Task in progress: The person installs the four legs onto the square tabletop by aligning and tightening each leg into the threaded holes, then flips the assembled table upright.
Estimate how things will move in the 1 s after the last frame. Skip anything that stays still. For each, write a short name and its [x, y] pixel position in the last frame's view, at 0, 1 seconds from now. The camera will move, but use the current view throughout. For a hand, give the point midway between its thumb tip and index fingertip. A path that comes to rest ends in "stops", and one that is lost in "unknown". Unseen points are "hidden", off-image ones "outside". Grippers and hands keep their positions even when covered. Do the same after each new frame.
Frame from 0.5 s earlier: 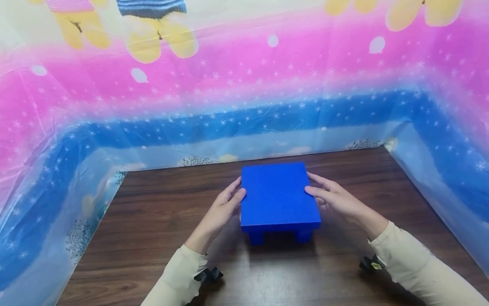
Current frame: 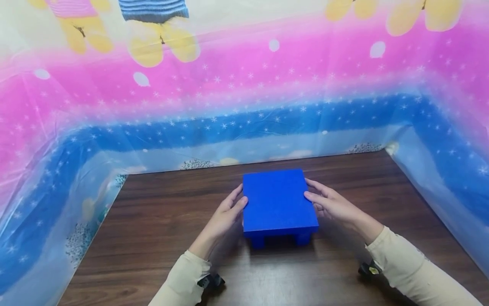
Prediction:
left hand: [241, 188] [253, 205]
right hand: [298, 184] [293, 201]

